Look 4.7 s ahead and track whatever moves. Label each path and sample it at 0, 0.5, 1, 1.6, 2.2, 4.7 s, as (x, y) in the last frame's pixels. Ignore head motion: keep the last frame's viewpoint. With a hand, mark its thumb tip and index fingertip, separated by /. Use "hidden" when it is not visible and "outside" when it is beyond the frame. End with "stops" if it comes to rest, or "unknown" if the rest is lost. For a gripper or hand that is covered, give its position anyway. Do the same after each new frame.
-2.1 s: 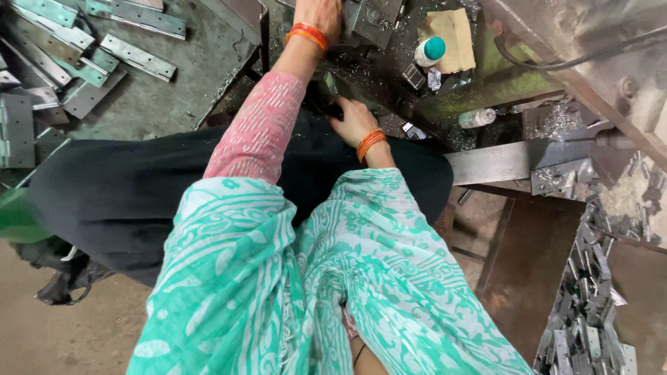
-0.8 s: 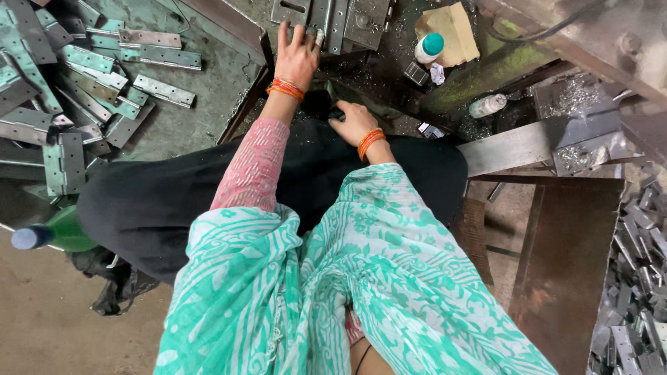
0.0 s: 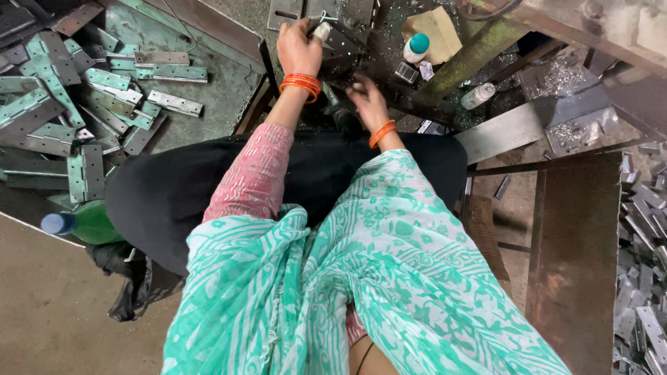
steel hinge: (340, 40) (363, 29) (327, 35) (335, 24) (334, 21) hidden
metal lever with black grip: (343, 118) (343, 118) (343, 118) (339, 135) (339, 128) (338, 103)
left hand: (316, 26)/(310, 12) (327, 26)/(330, 15) (331, 66)/(320, 36) (332, 64)/(331, 36) (328, 43)/(328, 33) (206, 88)/(203, 83)
right hand: (340, 81)/(348, 61) (375, 36)/(382, 36) (333, 73)/(330, 48) (339, 157)/(340, 135) (342, 147)/(344, 125) (348, 114)/(349, 99)

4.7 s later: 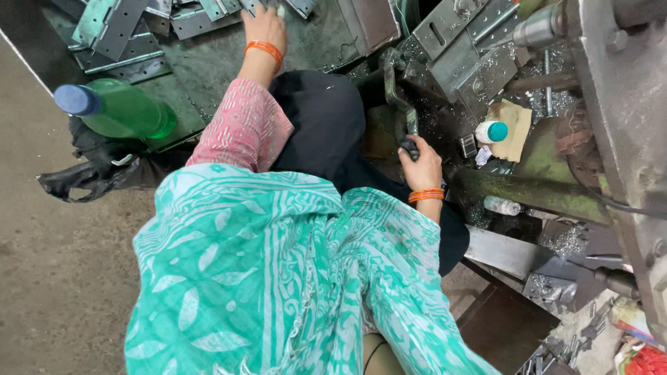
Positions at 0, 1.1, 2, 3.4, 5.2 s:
steel hinge: (261, 5) (233, 53) (398, 61) (442, 59) (454, 56)
metal lever with black grip: (410, 148) (405, 144) (390, 148) (368, 162) (377, 161)
left hand: (290, 18)/(289, 9) (228, 60)/(219, 43) (377, 48)/(380, 9) (408, 77)/(420, 64) (441, 65)/(447, 55)
right hand: (400, 149)/(409, 135) (395, 145)/(404, 131) (377, 150)/(387, 137) (352, 166)/(364, 147) (364, 163)/(376, 144)

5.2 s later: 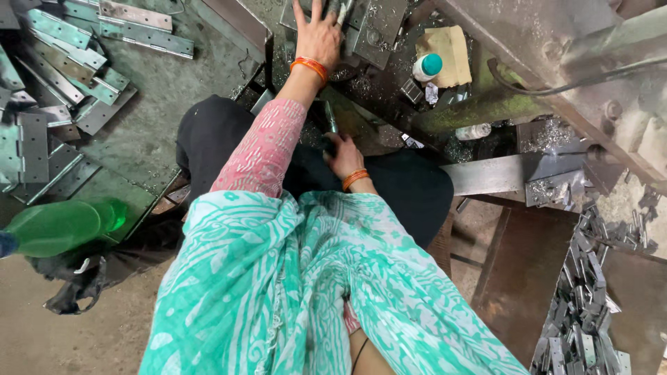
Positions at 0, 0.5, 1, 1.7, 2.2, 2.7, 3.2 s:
steel hinge: (343, 12) (347, 10) (351, 8) (335, 36) (343, 63) (347, 45) (345, 50)
metal lever with black grip: (328, 145) (328, 151) (335, 133) (335, 127) (349, 135) stops
right hand: (321, 151)/(324, 129) (320, 156)/(323, 134) (326, 141)/(329, 124) (328, 132)/(334, 112) (352, 91)/(365, 70) (368, 55)/(375, 40) (350, 86)/(345, 55)

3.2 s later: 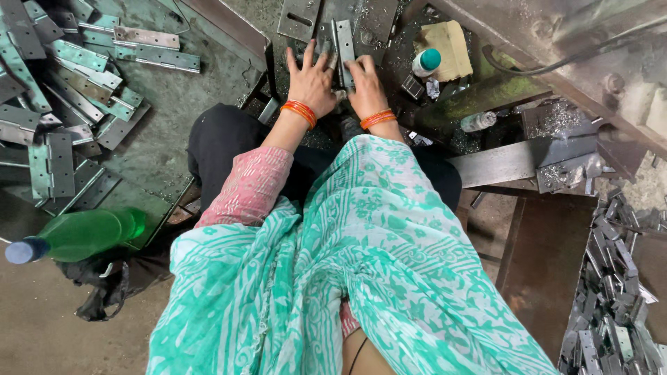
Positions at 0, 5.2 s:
steel hinge: (169, 59) (190, 71)
left hand: (340, 92)/(331, 55) (206, 86)/(195, 60)
right hand: (350, 86)/(342, 56) (352, 133)/(353, 115)

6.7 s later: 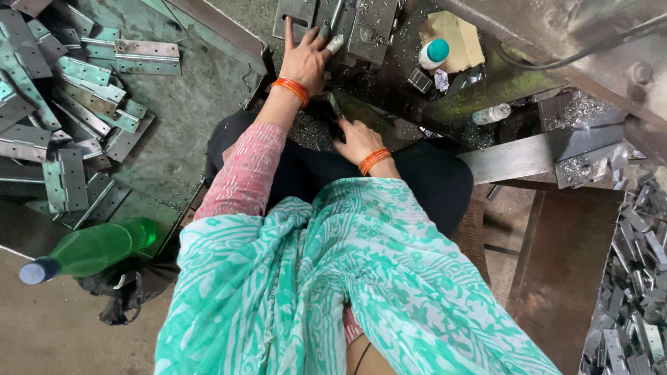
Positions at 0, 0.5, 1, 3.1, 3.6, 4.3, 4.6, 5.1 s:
steel hinge: (336, 19) (340, 20) (339, 12) hidden (333, 31) (336, 33) (326, 54) (363, 43)
metal lever with black grip: (340, 131) (335, 148) (338, 134) (340, 143) (338, 128) (342, 121) (352, 115) (358, 138)
left hand: (332, 75)/(344, 36) (335, 62)/(339, 29) (325, 35)/(324, 16) unknown
right hand: (336, 143)/(340, 124) (329, 156)/(330, 134) (335, 149)/(337, 126) (333, 151)/(333, 131) (336, 138)/(335, 121) (336, 130)/(340, 112) (339, 108)/(347, 89) (385, 51)/(393, 48)

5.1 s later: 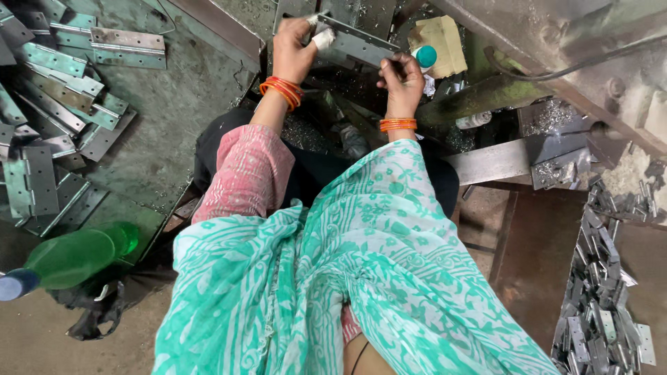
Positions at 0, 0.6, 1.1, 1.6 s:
steel hinge: (357, 46) (331, 36) (330, 34) (330, 19)
metal lever with black grip: (353, 142) (353, 142) (327, 155) (331, 133)
left hand: (314, 42)/(308, 24) (327, 71)/(323, 37) (318, 62)/(324, 35) (317, 42)/(317, 33)
right hand: (379, 56)/(387, 53) (335, 107)/(337, 90) (324, 161)/(327, 138) (328, 147)/(333, 123)

